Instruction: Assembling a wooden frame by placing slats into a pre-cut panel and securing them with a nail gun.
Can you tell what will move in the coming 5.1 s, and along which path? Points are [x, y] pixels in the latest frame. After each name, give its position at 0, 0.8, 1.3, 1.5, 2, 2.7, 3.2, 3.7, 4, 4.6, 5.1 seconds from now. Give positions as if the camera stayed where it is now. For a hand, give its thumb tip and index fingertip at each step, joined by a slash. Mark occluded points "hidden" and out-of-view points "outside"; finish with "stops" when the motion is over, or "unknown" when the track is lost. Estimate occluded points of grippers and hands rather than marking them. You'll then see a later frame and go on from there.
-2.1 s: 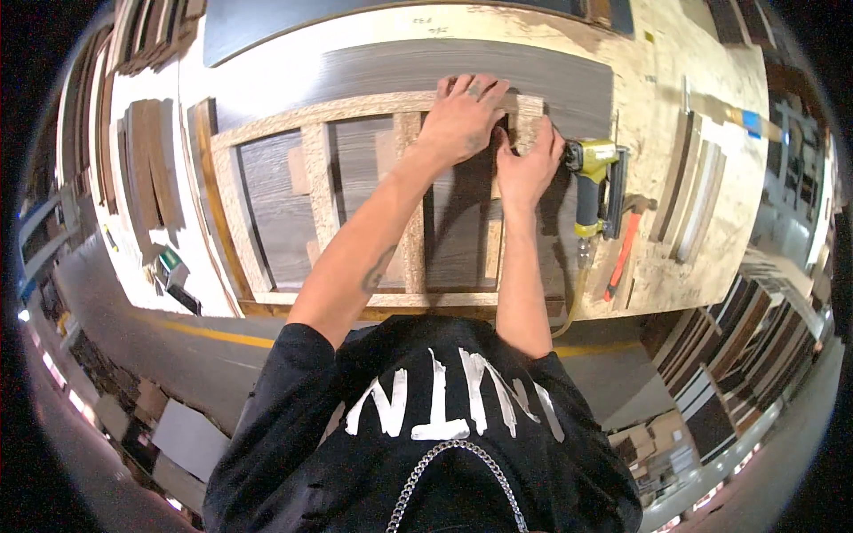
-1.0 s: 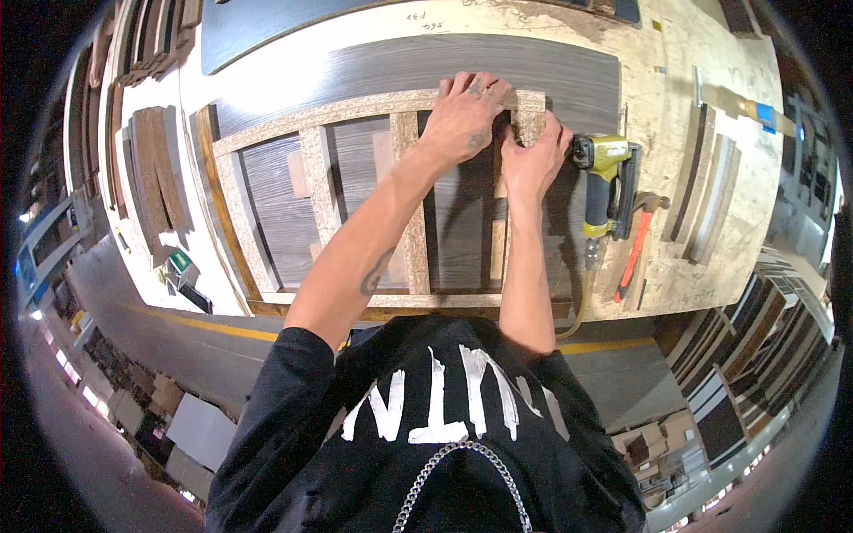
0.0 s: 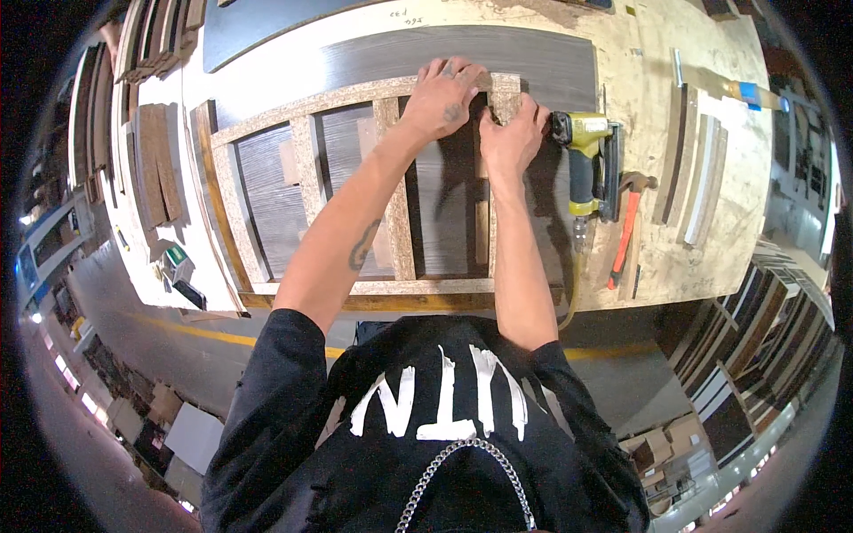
yellow pneumatic nail gun: [586, 151] [586, 151] [586, 151] [586, 151] [590, 154] [594, 133] [584, 125] [575, 121] [580, 124] [575, 118] [622, 174]
short particleboard slat: [505, 109] [506, 132] [497, 215] [499, 215] [508, 176] [515, 174] [514, 174] [512, 175] [516, 179] [513, 180] [505, 208]
left hand: [472, 91]/[480, 71] [471, 103]/[485, 79] [502, 118]/[497, 78] [500, 119]/[496, 78] [506, 116]/[495, 75] [511, 119]/[499, 78] [511, 118]/[498, 78] [505, 121]/[489, 77] [498, 122]/[491, 76] [499, 120]/[492, 77] [512, 150]/[509, 127]
right hand: [488, 112]/[523, 99] [486, 122]/[525, 104] [491, 135]/[523, 102] [493, 136]/[525, 102] [570, 187]/[613, 157] [608, 162]/[600, 104] [591, 148]/[578, 107] [583, 150]/[573, 102] [585, 151]/[574, 107] [571, 151]/[569, 111] [599, 188]/[614, 177]

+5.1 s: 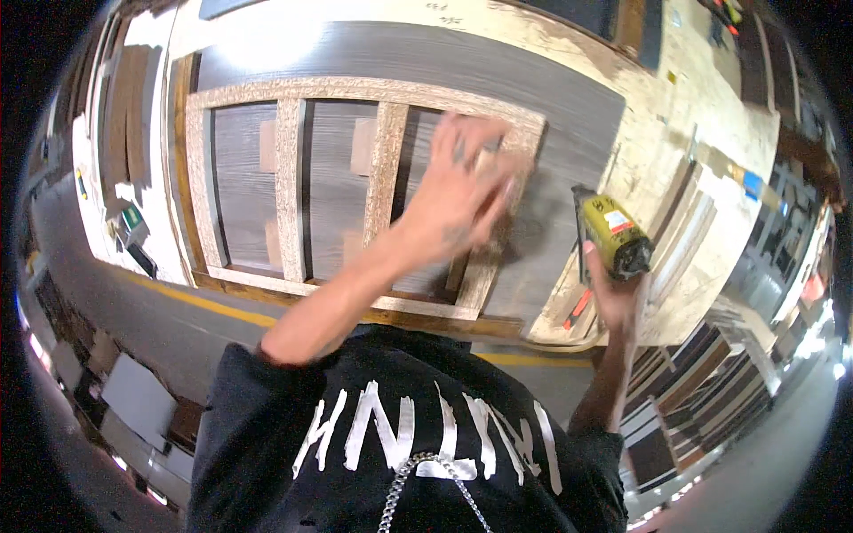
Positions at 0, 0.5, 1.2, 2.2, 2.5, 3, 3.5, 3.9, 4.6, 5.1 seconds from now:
yellow pneumatic nail gun: [612, 236] [543, 351] [560, 379] [537, 381] [533, 378] [537, 376] [512, 336] [513, 314] [508, 311] [507, 304]
short particleboard slat: [488, 253] [488, 253] [488, 253] [493, 235] [492, 238] [492, 236] [492, 233] [494, 227] [493, 221] [495, 219]
left hand: [517, 200]/[520, 173] outside [455, 319]/[465, 284] [451, 298]/[467, 279] [453, 299]/[467, 279] unknown
right hand: [586, 246]/[602, 234] [526, 358]/[531, 356] [542, 388]/[552, 382] [518, 389]/[531, 380] [517, 386]/[528, 379] [521, 384]/[533, 377] [514, 351]/[513, 325] [513, 327]/[515, 307] [508, 328]/[509, 306] [510, 321]/[512, 298]

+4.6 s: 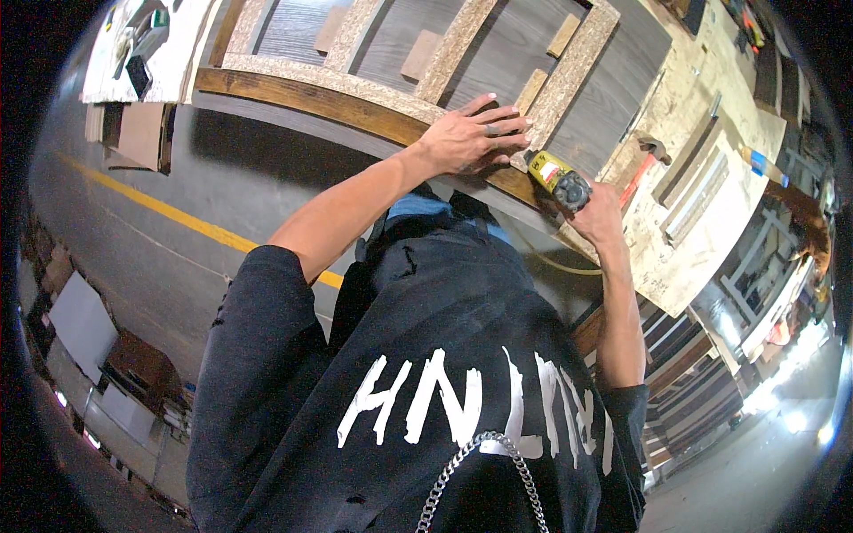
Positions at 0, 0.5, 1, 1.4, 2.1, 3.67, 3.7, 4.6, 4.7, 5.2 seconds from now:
yellow pneumatic nail gun: [560, 180] [556, 177] [558, 172] [559, 172] [553, 171] [578, 201] [579, 196] [615, 158] [619, 159] [619, 164]
left hand: [508, 160]/[528, 137] [507, 156]/[528, 116] [510, 155]/[525, 108] [509, 155]/[529, 115] [509, 152]/[531, 117] [524, 136]/[525, 86] [525, 116]/[521, 65] [518, 1]/outside [520, 2]/outside outside
right hand: [558, 197]/[560, 176] [557, 196]/[561, 172] [551, 193]/[559, 173] [554, 190]/[563, 178] [546, 189]/[555, 167] [567, 214]/[578, 211] [566, 211]/[577, 207] [604, 164]/[611, 157] stops

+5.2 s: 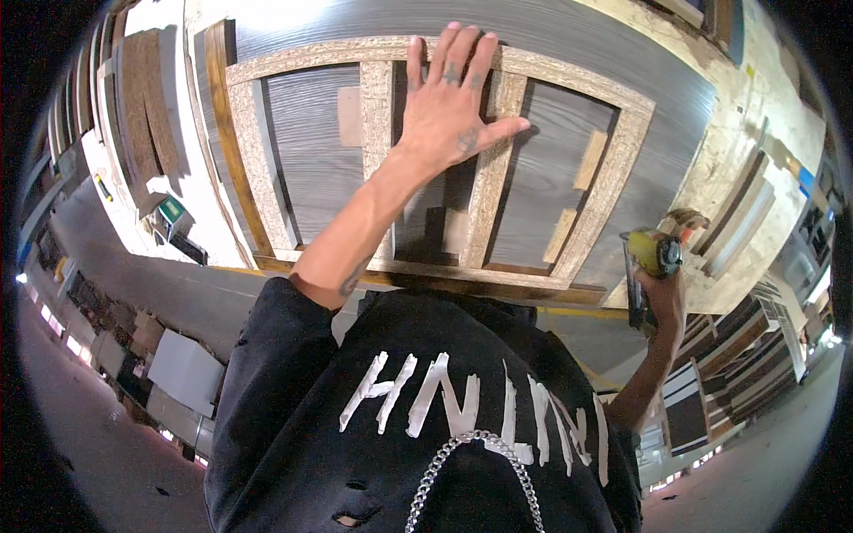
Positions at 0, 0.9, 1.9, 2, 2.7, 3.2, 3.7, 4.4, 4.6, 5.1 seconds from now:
yellow pneumatic nail gun: [650, 259] [650, 259] [612, 123] [609, 120] [596, 110] [585, 82] [585, 81] [613, 108] [598, 122] [590, 111]
left hand: [527, 127]/[492, 40] [525, 125]/[486, 42] [531, 128]/[500, 47] [530, 127]/[499, 46] [532, 136]/[487, 37] [508, 146]/[478, 33] [509, 142]/[479, 33] stops
right hand: [639, 266]/[647, 248] [639, 272]/[645, 261] [613, 168]/[614, 102] [612, 165]/[612, 100] [600, 153]/[590, 108] [590, 119]/[600, 85] [584, 114]/[596, 80] [599, 142]/[608, 118] [596, 149]/[591, 126] [601, 152]/[586, 113]

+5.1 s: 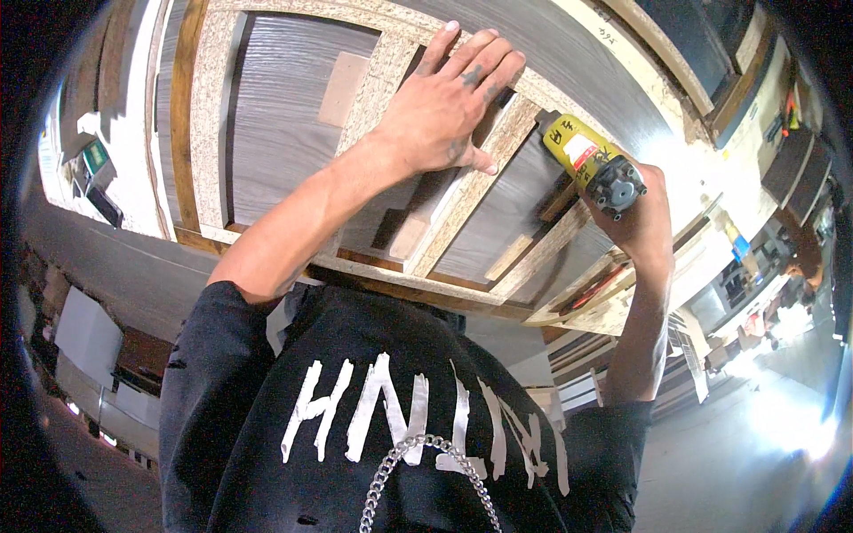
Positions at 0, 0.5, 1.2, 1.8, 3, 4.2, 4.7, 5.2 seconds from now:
yellow pneumatic nail gun: [592, 163] [637, 191] [611, 191] [595, 175] [589, 164] [558, 300] [538, 291] [534, 296]
right hand: [588, 200]/[589, 164] [612, 219]/[627, 201] [597, 209]/[619, 171] [589, 206]/[598, 151] [593, 191]/[598, 141] [541, 307]/[555, 297] [520, 304]/[537, 296] [519, 308]/[538, 301]

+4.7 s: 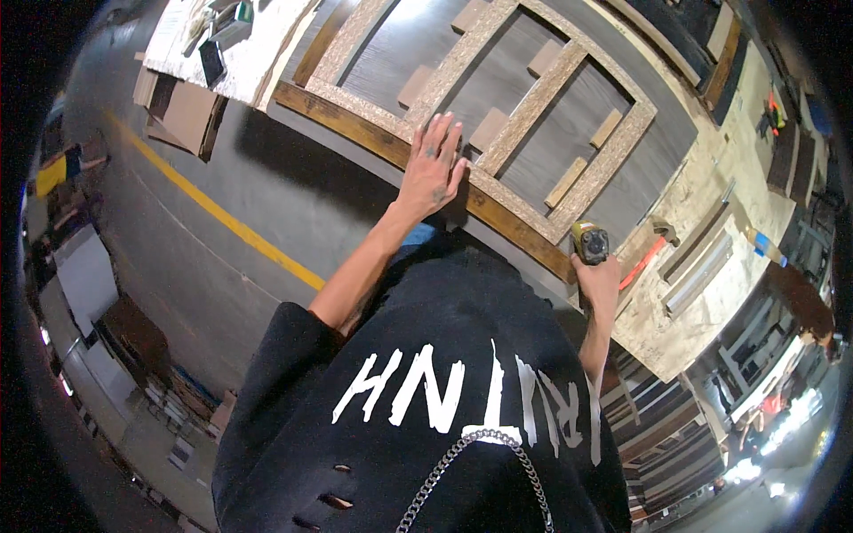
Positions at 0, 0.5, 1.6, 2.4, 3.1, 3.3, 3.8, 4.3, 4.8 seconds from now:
yellow pneumatic nail gun: [589, 244] [586, 244] [597, 243] [523, 204] [522, 204] [522, 202] [521, 200] [518, 191] [519, 199]
left hand: [461, 160]/[456, 125] [490, 140]/[483, 106] [504, 161]/[485, 97] [503, 159]/[492, 105] unknown
right hand: [573, 255]/[588, 256] [572, 254]/[589, 257] [585, 259]/[596, 250] [519, 223]/[526, 196] [517, 221]/[530, 198] [517, 219]/[527, 198] [514, 219]/[523, 197] [517, 212]/[520, 192] [525, 227]/[530, 201]

